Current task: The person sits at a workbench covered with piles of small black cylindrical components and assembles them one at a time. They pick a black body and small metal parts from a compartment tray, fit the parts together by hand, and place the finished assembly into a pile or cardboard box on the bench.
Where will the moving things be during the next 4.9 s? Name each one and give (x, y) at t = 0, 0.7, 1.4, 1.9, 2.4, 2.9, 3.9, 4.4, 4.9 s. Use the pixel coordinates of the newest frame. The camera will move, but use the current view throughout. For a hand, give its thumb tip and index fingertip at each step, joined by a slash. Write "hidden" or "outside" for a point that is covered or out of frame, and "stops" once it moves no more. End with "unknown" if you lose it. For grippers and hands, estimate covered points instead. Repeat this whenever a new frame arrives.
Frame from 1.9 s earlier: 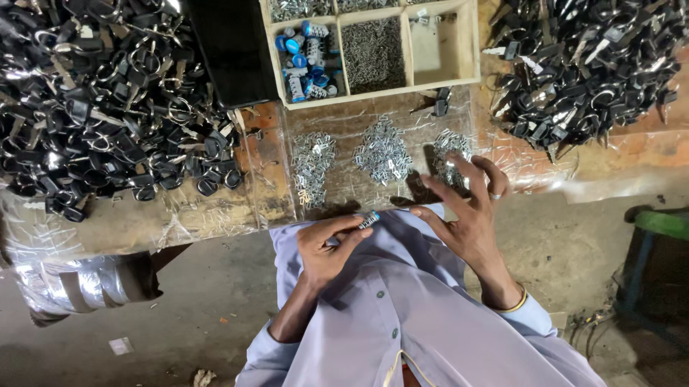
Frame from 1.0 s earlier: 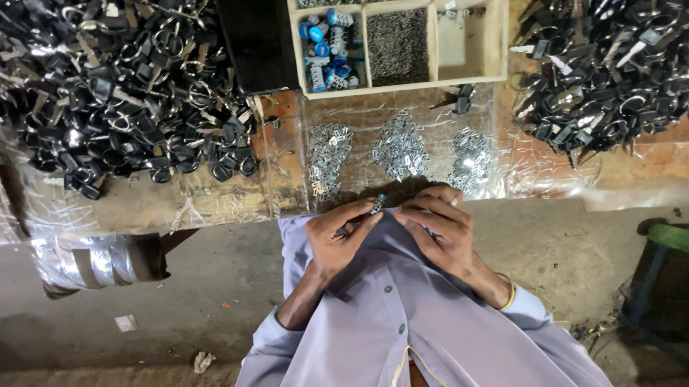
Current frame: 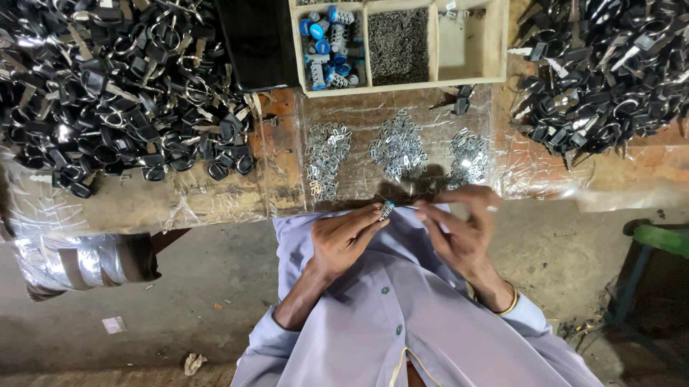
blue-capped lock cylinder: (386, 211) (376, 202) (387, 212) (381, 205) (380, 196) hidden hidden hidden hidden
black-headed key set: (460, 101) (460, 101) (460, 101) (490, 145) (427, 189) hidden hidden hidden hidden
black-headed key set: hidden hidden hidden hidden hidden hidden hidden (489, 105) (467, 106)
left hand: (382, 222)/(375, 211) (373, 215)/(365, 203) (378, 227)/(384, 217) (378, 211)/(378, 196) (374, 201)/(376, 187) (401, 222)/(388, 200) (356, 53)/(350, 22) (330, 43)/(339, 18) (342, 25)/(338, 14)
right hand: (412, 212)/(416, 201) (389, 214)/(393, 205) (389, 240)/(398, 219) (473, 156)/(484, 142) (409, 200)/(405, 187) (484, 96)/(477, 72) (538, 107)/(544, 88) (495, 101)/(491, 97) (457, 104)/(455, 93)

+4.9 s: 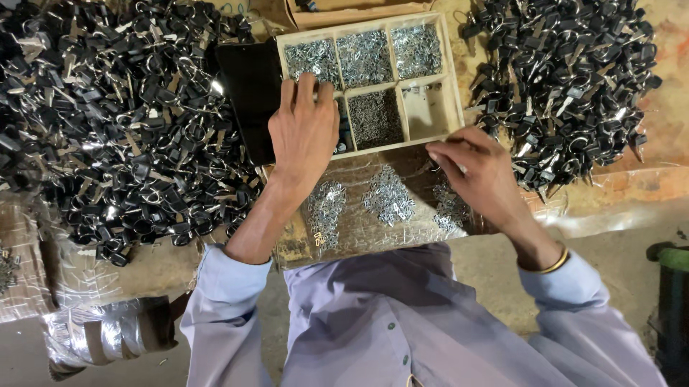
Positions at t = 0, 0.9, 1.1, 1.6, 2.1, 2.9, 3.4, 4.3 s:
left hand: (330, 105)/(325, 98) (365, 135)/(362, 115) (364, 133)/(360, 114) (368, 138)/(361, 120) (365, 136)/(360, 118) (366, 136)/(359, 118) (371, 139)/(361, 122) (368, 138)/(361, 124)
right hand: (435, 155)/(431, 147) (386, 112)/(387, 103) (385, 116)/(380, 109) (381, 127)/(373, 117) (383, 117)/(373, 107) (390, 112)/(395, 102) (378, 130)/(371, 120) (379, 132)/(368, 124)

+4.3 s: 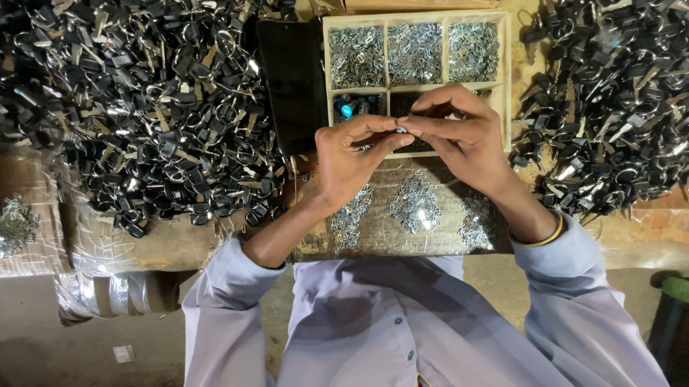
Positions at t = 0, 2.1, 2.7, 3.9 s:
blue-capped lock cylinder: (401, 130) hidden (390, 114) (403, 115)
left hand: (402, 137)/(396, 121) outside (393, 128)/(384, 104) (398, 126)/(395, 107)
right hand: (414, 132)/(405, 123) (398, 126)/(387, 112) (406, 115)/(398, 100) (413, 129)/(420, 118)

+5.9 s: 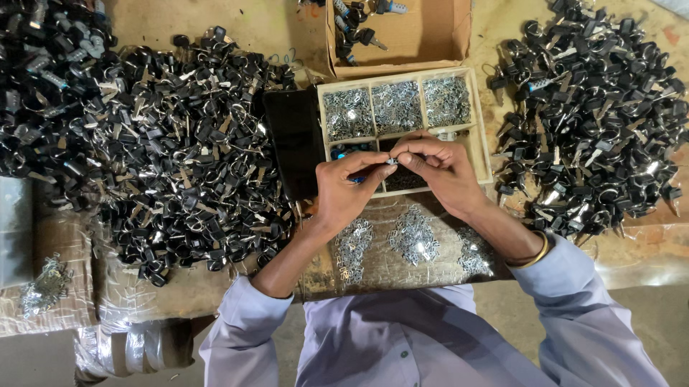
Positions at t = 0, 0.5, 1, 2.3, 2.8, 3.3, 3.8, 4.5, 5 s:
blue-capped lock cylinder: (392, 160) (393, 161) (396, 158) (395, 163) (393, 163) (394, 162) (395, 161) (396, 156) (374, 290)
left hand: (390, 168)/(385, 154) (391, 169)/(385, 157) (390, 168)/(387, 157) (391, 171)/(387, 161) (392, 171)/(386, 160) (391, 169)/(386, 159) (393, 169)/(387, 159) (390, 164)/(383, 153) (368, 297)/(360, 292)
right hand: (404, 161)/(395, 154) (403, 160)/(395, 155) (412, 161)/(415, 149) (409, 162)/(403, 154) (409, 163)/(400, 154) (406, 161)/(396, 152) (411, 160)/(403, 152) (454, 210)/(457, 192) (445, 274)/(457, 262)

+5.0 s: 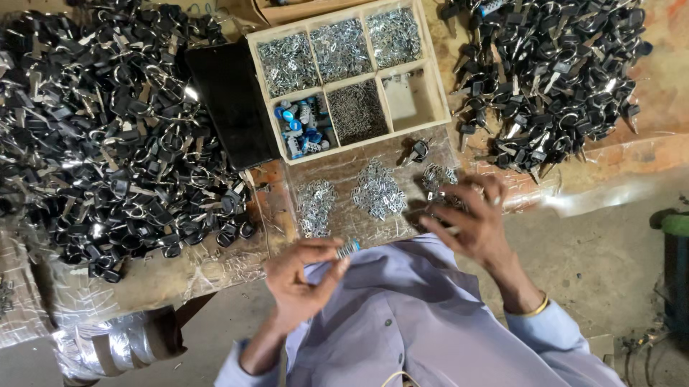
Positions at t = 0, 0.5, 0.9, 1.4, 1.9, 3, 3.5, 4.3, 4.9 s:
blue-capped lock cylinder: (348, 249) (372, 257) (367, 250) (369, 241) (358, 242) (377, 239) (379, 244) (370, 242) (374, 236)
left hand: (342, 258)/(334, 254) (367, 266)/(361, 252) (365, 262)/(357, 249) (366, 251)/(359, 240) (357, 252)/(349, 244) (374, 250)/(367, 239) (377, 254)/(370, 246) (369, 252)/(362, 240) (368, 249)/(364, 239)
right hand: (419, 224)/(429, 210) (412, 251)/(423, 217) (420, 244)/(415, 235) (389, 243)/(388, 235) (373, 242)/(362, 231) (389, 244)/(391, 235) (425, 228)/(431, 212) (408, 256)/(404, 248) (382, 246)/(381, 234)

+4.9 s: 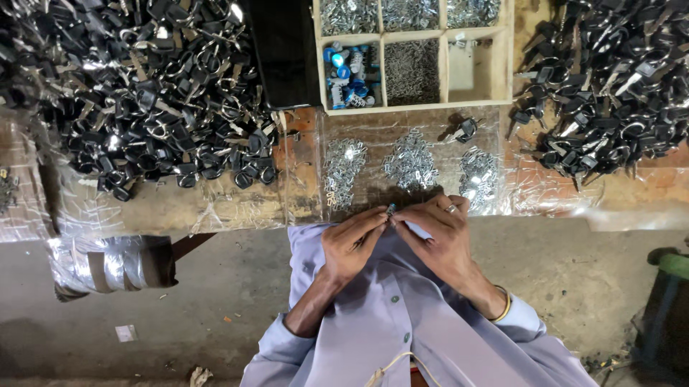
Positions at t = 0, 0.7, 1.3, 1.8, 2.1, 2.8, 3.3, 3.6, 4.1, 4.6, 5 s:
blue-capped lock cylinder: (390, 213) (370, 211) (378, 209) (388, 213) (392, 211) (352, 209) (360, 213) (376, 214) (381, 210) (383, 209) (360, 212)
blue-capped lock cylinder: (344, 241) (338, 240) (346, 239) (357, 240) hidden hidden hidden (341, 246) (336, 246) (331, 246) (327, 246)
left hand: (380, 224)/(379, 214) (367, 222)/(362, 211) (376, 221)/(368, 210) (390, 222)/(377, 214) (394, 223)/(382, 215) (354, 220)/(343, 214) (361, 224)/(351, 216) (374, 227)/(366, 216) (378, 222)/(371, 209) (376, 220)/(372, 207) (356, 225)/(351, 214)
right hand: (395, 224)/(398, 212) (397, 238)/(395, 231) (390, 213)/(395, 208) (400, 208)/(419, 196) (403, 205)/(423, 196) (381, 215)/(381, 194) (396, 218)/(415, 194) (417, 224)/(420, 215) (409, 209)/(409, 202) (392, 217)/(394, 205) (375, 220)/(372, 203)

